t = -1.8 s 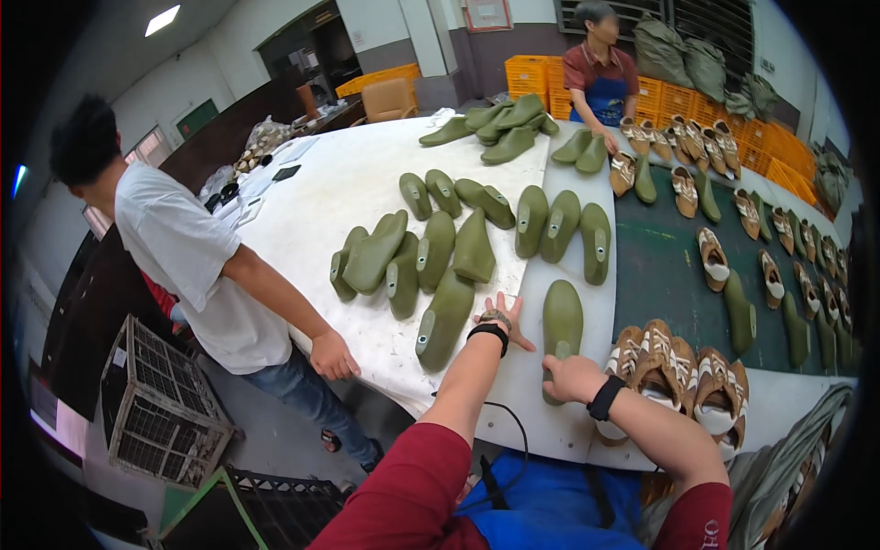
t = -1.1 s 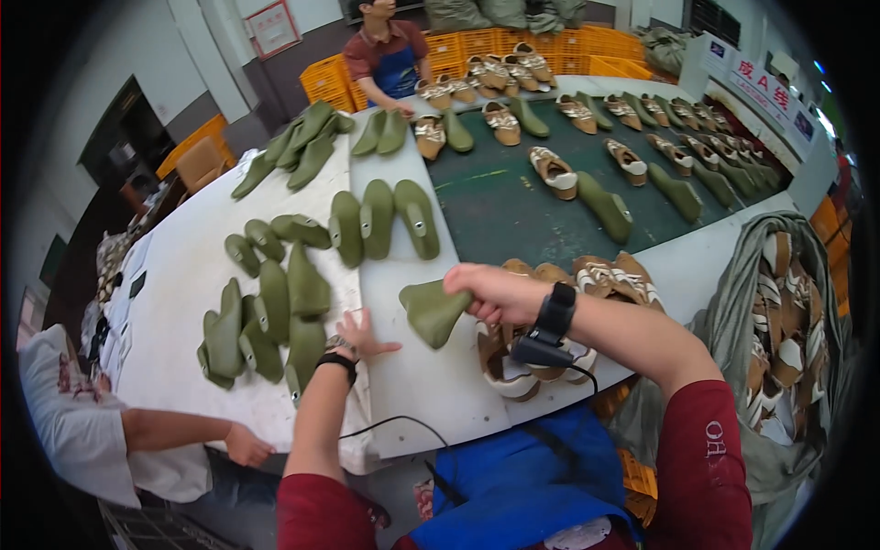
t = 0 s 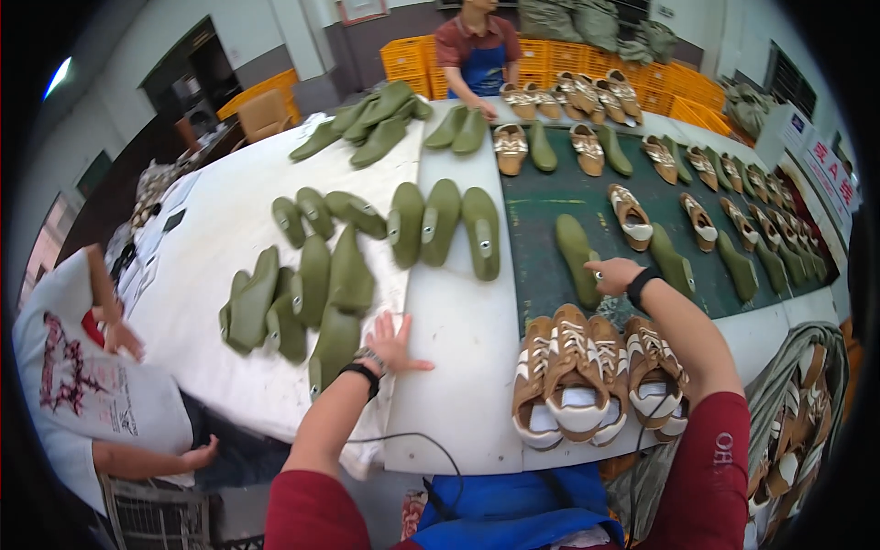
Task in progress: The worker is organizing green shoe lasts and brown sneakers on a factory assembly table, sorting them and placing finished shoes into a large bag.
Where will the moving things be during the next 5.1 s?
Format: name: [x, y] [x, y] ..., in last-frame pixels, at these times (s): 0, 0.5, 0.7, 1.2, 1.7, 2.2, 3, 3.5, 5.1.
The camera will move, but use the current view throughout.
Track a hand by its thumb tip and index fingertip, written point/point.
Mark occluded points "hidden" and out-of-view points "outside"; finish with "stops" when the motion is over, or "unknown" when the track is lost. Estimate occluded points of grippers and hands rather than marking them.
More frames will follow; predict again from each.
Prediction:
green shoe last: [577, 258] [599, 265] stops
left hand: [432, 370]/[403, 316] [439, 376]/[409, 319] [434, 382]/[407, 323] [435, 389]/[410, 326] unknown
right hand: [603, 289]/[588, 269] [587, 417]/[570, 406] [571, 463]/[546, 454] [563, 488]/[551, 479] [564, 485]/[551, 478] [564, 483]/[554, 476] stops

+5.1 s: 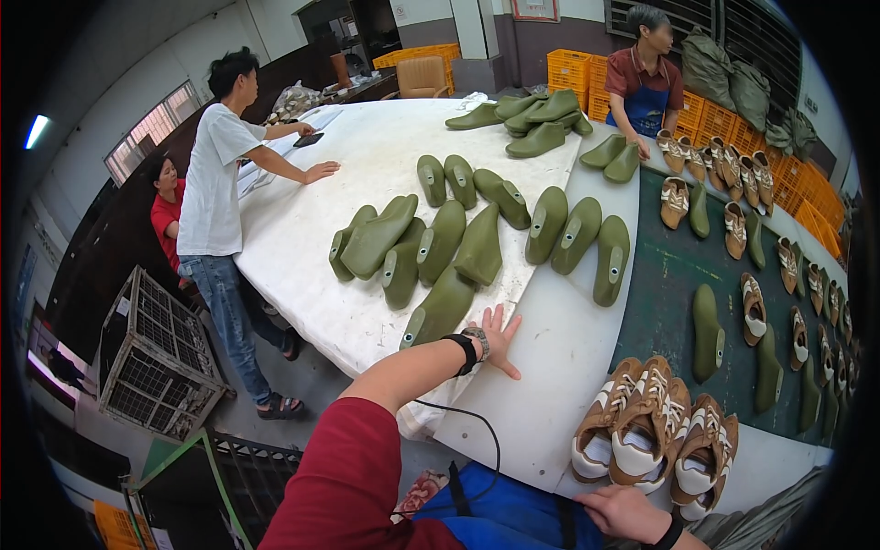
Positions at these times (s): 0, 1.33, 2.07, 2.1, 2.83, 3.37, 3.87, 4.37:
right hand: [591, 511]/[585, 502] [486, 535]/[470, 531] [440, 523]/[435, 520] [440, 523]/[436, 520] outside [329, 537]/[335, 534] [269, 540]/[275, 548] [343, 542]/[340, 538]

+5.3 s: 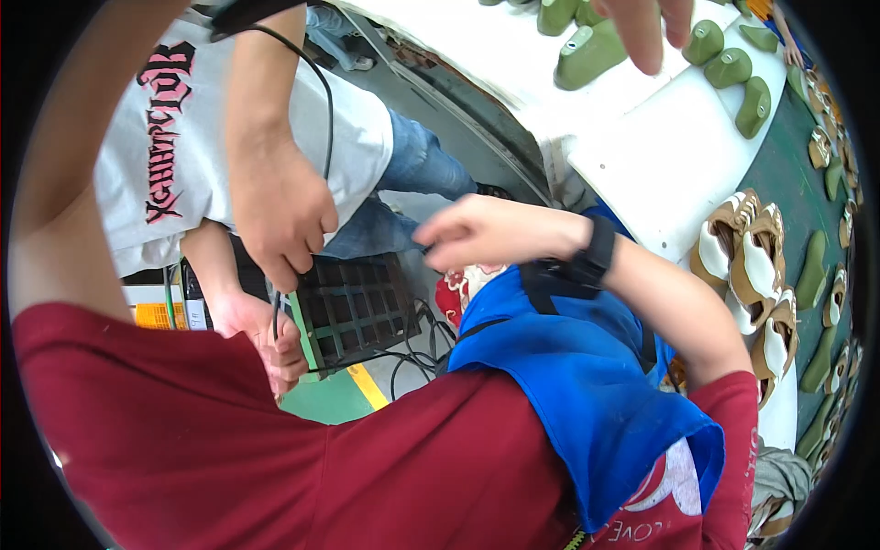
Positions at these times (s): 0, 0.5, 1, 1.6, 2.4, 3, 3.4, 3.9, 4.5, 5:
left hand: [666, 56]/[654, 13] [621, 47]/[620, 12] [627, 103]/[645, 83] unknown
right hand: [437, 266]/[425, 245] [627, 292]/[610, 274] [665, 312]/[649, 293] [658, 312]/[644, 294] [628, 308]/[614, 292] [623, 303]/[609, 287] [618, 307]/[604, 291] [613, 308]/[599, 292] [608, 305]/[594, 292] [605, 299]/[591, 286]

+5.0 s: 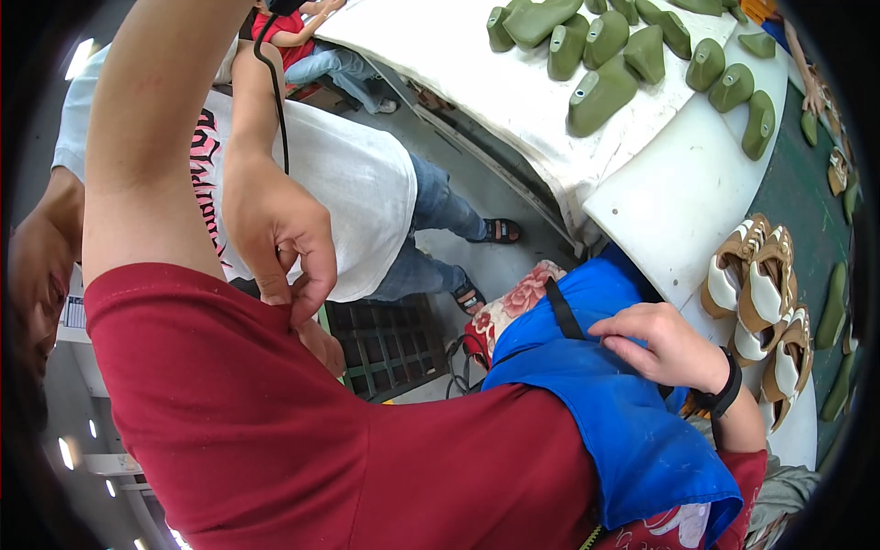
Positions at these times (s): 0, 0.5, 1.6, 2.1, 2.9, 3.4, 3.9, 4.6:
green shoe last: [758, 125] [758, 125] [758, 125] [758, 125] [772, 133] [813, 236] [824, 248] [824, 248]
green shoe last: [730, 88] [730, 88] [730, 88] [730, 88] [735, 86] [725, 89] [726, 133] [719, 147]
left hand: outside outside [812, 274]/[816, 253] [770, 126]/[776, 111] [743, 112]/[756, 99] [729, 93]/[732, 73] [723, 147]/[731, 122] [716, 159]/[722, 139]
right hand: [611, 345]/[598, 334] [605, 350]/[593, 339] [686, 382]/[683, 360] unknown

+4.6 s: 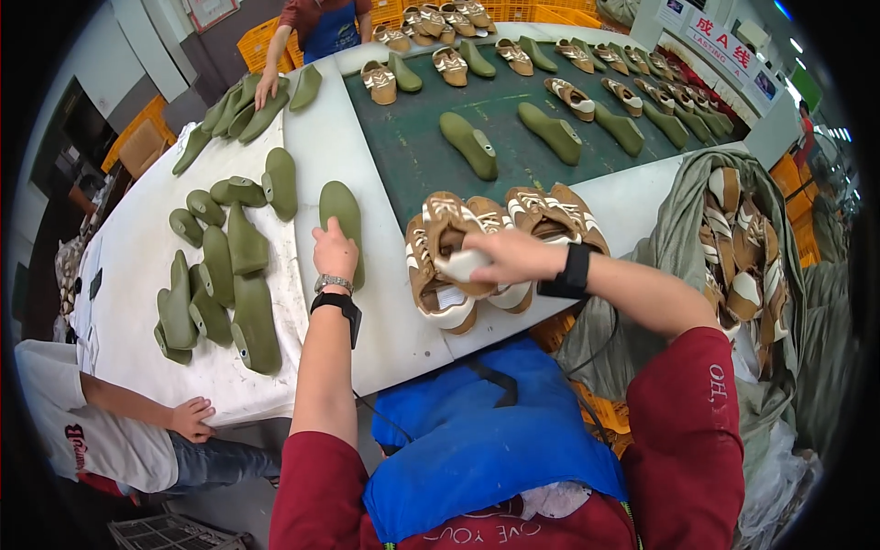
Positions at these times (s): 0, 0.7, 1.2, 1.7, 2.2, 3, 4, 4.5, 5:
green shoe last: [469, 144] [469, 144] [469, 144] [469, 144] [469, 144] [469, 144] [469, 144] [489, 132] [489, 134]
brown sneaker with white stripes: [455, 245] [411, 138] [425, 121] stops
brown sneaker with white stripes: [539, 220] [539, 220] [539, 220] [539, 220] [539, 220] [539, 220] [518, 91] [497, 101] [497, 101]
left hand: [347, 241]/[334, 224] [343, 227]/[331, 221] [341, 213]/[333, 215] [343, 298]/[315, 272] [360, 301]/[320, 266] [349, 321]/[313, 282] [329, 324]/[308, 284] [336, 311]/[312, 275] [342, 310]/[324, 278]
right hand: [475, 275]/[470, 252] [414, 160]/[414, 149] [406, 171]/[391, 170] [326, 255]/[324, 234] [339, 250]/[337, 236] [335, 269]/[327, 252] [536, 112]/[531, 98] [494, 141]/[479, 136] [326, 254]/[327, 238]

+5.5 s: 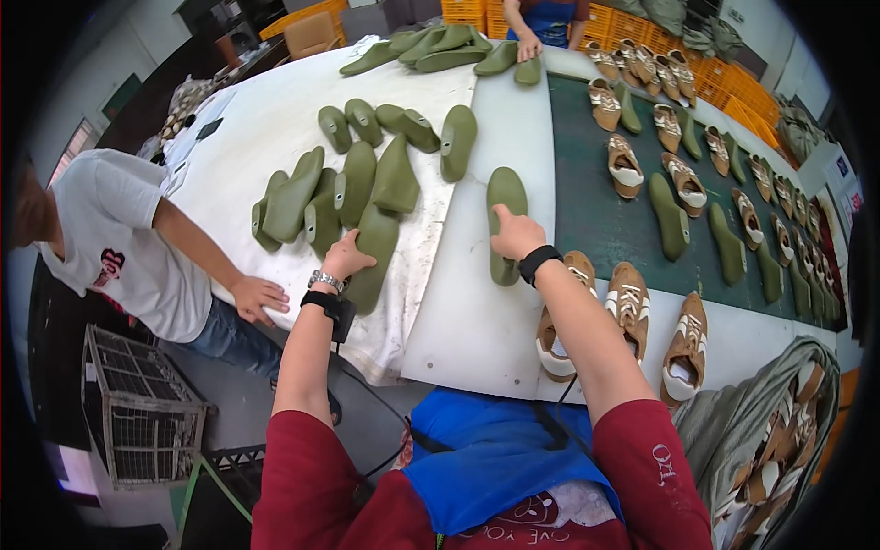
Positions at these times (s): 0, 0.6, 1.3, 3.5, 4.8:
green shoe last: [506, 221] [512, 215] [522, 210] [522, 202] [534, 198]
green shoe last: [457, 142] [457, 142] [449, 146] [439, 214] [442, 213]
green shoe last: [371, 257] [464, 219] [476, 221] [480, 223] [484, 221]
green shoe last: [395, 176] [395, 176] [395, 176] [395, 200] [405, 196]
left hand: [373, 263]/[358, 233] [471, 227]/[457, 199] [445, 142]/[439, 121] [431, 218]/[408, 213] [431, 207]/[409, 214]
right hand: [504, 238]/[501, 216] [507, 229]/[504, 202] [513, 221]/[516, 202] [477, 222]/[496, 208] [489, 204]/[502, 193]

